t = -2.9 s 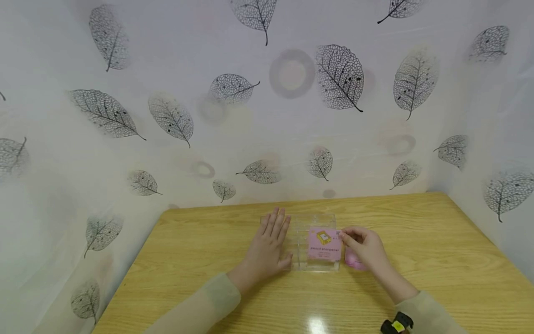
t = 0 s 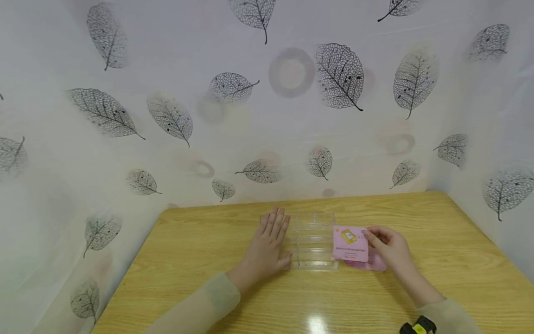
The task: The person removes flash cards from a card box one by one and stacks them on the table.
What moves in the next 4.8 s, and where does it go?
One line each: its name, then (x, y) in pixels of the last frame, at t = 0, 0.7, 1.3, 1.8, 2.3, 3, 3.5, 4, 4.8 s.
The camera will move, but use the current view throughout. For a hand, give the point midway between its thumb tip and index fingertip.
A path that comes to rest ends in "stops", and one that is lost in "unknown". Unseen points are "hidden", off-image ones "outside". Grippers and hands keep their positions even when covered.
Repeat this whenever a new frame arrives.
pink pencil sharpener flash card: (350, 243) (356, 244) (361, 245) (362, 246) (364, 247) (365, 249) stops
right hand: (365, 234) (371, 233) (375, 234) (377, 235) stops

